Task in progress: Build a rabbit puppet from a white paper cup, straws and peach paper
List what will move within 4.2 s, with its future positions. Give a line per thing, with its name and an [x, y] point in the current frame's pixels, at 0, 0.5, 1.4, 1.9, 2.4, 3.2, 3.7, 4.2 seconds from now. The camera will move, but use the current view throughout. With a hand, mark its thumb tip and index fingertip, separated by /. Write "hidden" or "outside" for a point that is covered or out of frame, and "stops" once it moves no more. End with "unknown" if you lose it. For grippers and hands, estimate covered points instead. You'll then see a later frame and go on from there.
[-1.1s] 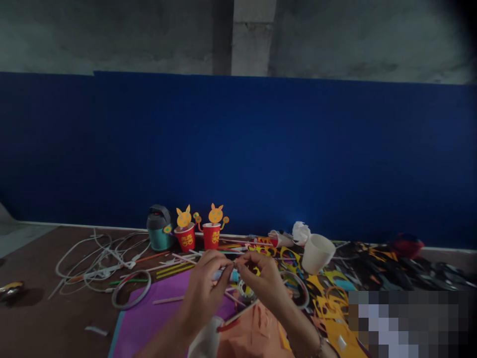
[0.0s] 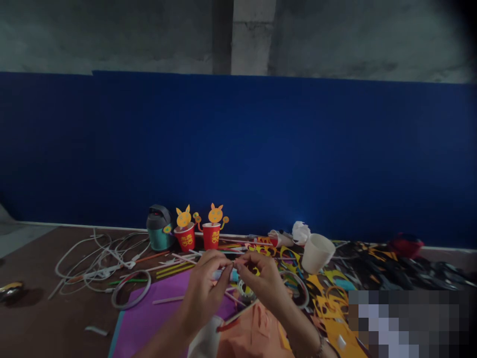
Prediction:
white paper cup puppet with peach head and straw arms: [204, 339] [204, 339] [211, 336] [215, 335] [215, 335] [227, 334] [236, 320] [241, 317]
small peach paper ear: [233, 262] [244, 257] [238, 270] hidden hidden [232, 275] [229, 261] [229, 261]
left hand: [231, 266]/[234, 272] [220, 254]/[221, 261] [217, 289]/[221, 286] [231, 291]/[230, 280] [230, 291]/[230, 289] [234, 287]/[234, 281] [237, 270]/[230, 275] [237, 268]/[236, 275]
right hand: [237, 263]/[235, 268] [242, 256]/[241, 263] [238, 263]/[239, 270] [241, 276]/[240, 285] [239, 277]/[238, 287] [237, 278]/[232, 280] [238, 268]/[235, 270] [240, 266]/[237, 269]

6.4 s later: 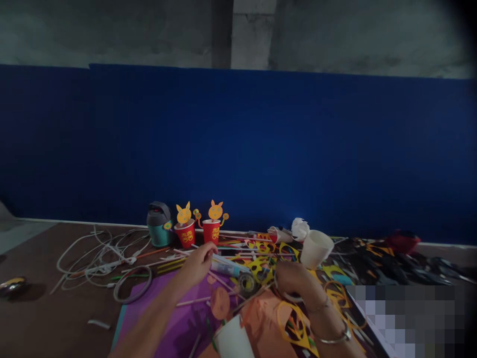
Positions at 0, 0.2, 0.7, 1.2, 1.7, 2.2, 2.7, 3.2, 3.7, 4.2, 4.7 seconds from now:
small peach paper ear: hidden [218, 252] hidden hidden hidden [229, 258] [219, 252] [233, 255] [235, 250] stops
thin white tape roll: [289, 287] [277, 258] [240, 259] [238, 258] [238, 260] [242, 264] [260, 276] [277, 287] stops
left hand: [210, 255]/[217, 256] [215, 253]/[223, 257] [228, 257]/[234, 245] [232, 262]/[236, 262] [229, 258]/[230, 264] [228, 266]/[232, 273] [223, 249]/[222, 256] [232, 256]/[234, 258] [232, 257]/[239, 247] [233, 260]/[242, 251] [233, 260]/[241, 252]
right hand: [281, 285]/[282, 282] [270, 258]/[270, 261] [241, 262]/[239, 262] [239, 266]/[237, 267] [237, 261]/[235, 266] [235, 264]/[236, 272] [263, 265]/[262, 267] [242, 255]/[241, 262] [236, 260]/[236, 266] [237, 262]/[236, 267] [237, 263]/[236, 269]

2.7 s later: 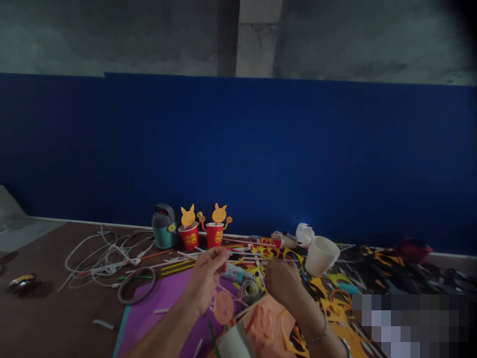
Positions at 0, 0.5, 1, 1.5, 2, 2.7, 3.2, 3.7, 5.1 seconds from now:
small peach paper ear: [223, 255] [237, 258] [239, 253] [241, 256] [241, 256] [241, 255] [236, 257] [236, 261] [237, 262]
thin white tape roll: [263, 279] [282, 293] stops
left hand: [228, 252]/[226, 259] [237, 259]/[238, 261] [236, 260]/[243, 250] [237, 264]/[246, 255] [237, 263]/[245, 255] [236, 263]/[243, 254] [234, 260]/[236, 245] [234, 258]/[235, 263] [235, 263]/[240, 266]
right hand: [267, 270]/[266, 272] [246, 259]/[245, 266] [240, 263]/[240, 270] [241, 266]/[240, 271] [241, 267]/[239, 272] [240, 264]/[238, 266] [237, 260]/[240, 270] [238, 259]/[238, 265] [241, 265]/[239, 275]

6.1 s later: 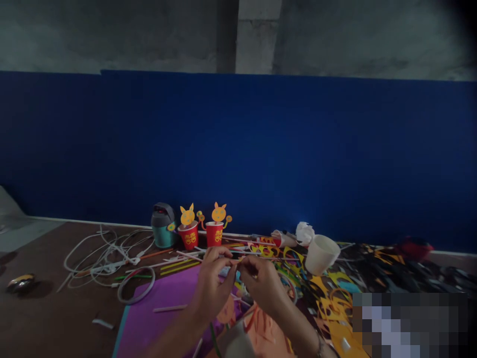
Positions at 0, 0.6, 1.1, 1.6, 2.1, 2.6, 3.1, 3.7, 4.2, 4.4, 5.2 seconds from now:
white paper cup puppet with peach head and straw arms: [236, 341] [236, 341] [236, 341] [239, 345] [252, 327] [248, 326] [248, 329] [250, 328] stops
small peach paper ear: [237, 262] [235, 261] [245, 270] [247, 266] [250, 261] [253, 256] [249, 261] stops
left hand: [236, 264]/[240, 267] [236, 265]/[240, 271] [226, 290]/[231, 272] [218, 301]/[234, 278] [240, 273]/[238, 262] [241, 273]/[236, 276] [242, 277]/[237, 278] [241, 276]/[237, 278] [241, 274]/[236, 277] [240, 275]/[236, 276] [241, 266]/[238, 271]
right hand: [242, 268]/[241, 277] [255, 267]/[246, 265] [248, 271]/[243, 276] [239, 278]/[238, 278] [245, 278]/[242, 285] [252, 254]/[253, 260] [249, 261]/[249, 263] [249, 261]/[250, 262] [248, 260]/[249, 262] [247, 260]/[250, 261] [247, 270]/[244, 257]

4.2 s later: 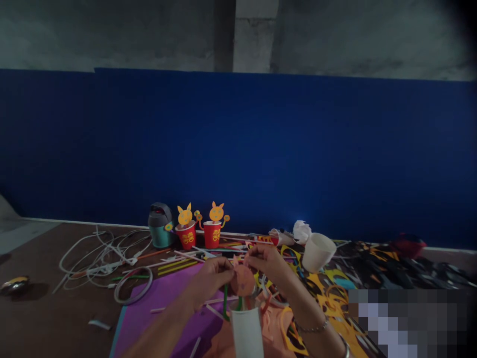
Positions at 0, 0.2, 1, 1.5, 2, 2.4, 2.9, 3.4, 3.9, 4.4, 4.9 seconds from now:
white paper cup puppet with peach head and straw arms: [246, 326] [247, 326] [248, 326] [247, 324] [246, 324] [244, 325] [242, 325] [241, 317] [242, 311] [243, 310] [240, 291]
small peach paper ear: [235, 262] [235, 260] hidden hidden hidden hidden [231, 265] [228, 261] [232, 255] [228, 256] [236, 236]
small peach paper ear: [247, 259] [247, 258] [247, 261] [246, 260] [245, 261] [243, 263] [246, 262] [243, 259] [248, 253] [243, 253] [251, 238]
left hand: [238, 273]/[233, 276] [237, 274]/[233, 275] [238, 265]/[235, 270] [237, 262]/[232, 271] [236, 263]/[231, 272] [234, 263]/[230, 271] [236, 261]/[233, 270] [236, 264]/[229, 255] [241, 265]/[238, 259] [238, 260]/[236, 270] [249, 285]/[239, 255]
right hand: [245, 259]/[246, 261] [244, 259]/[247, 260] [244, 269]/[242, 256] [243, 264]/[241, 253] [244, 269]/[239, 254] [243, 270]/[238, 254] [243, 267]/[241, 255] [239, 267]/[240, 253] [241, 264]/[243, 249] [240, 263]/[248, 270] [247, 247]/[249, 259]

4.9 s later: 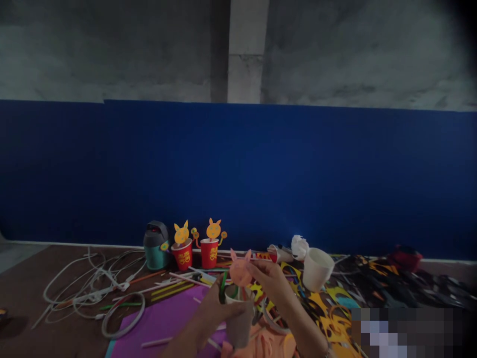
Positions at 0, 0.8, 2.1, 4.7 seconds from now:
white paper cup puppet with peach head and straw arms: [238, 314] [230, 291] [230, 286] [219, 271]
small peach paper ear: [233, 255] [209, 243] [225, 238] [210, 229]
small peach paper ear: [248, 256] [220, 237] [238, 236] [222, 227]
left hand: [247, 307]/[238, 275] [228, 275]/[224, 258] [233, 282]/[222, 260] [224, 267]/[218, 257]
right hand: [244, 265]/[247, 278] [243, 265]/[241, 273] [240, 277]/[239, 269] [266, 290]/[262, 285]

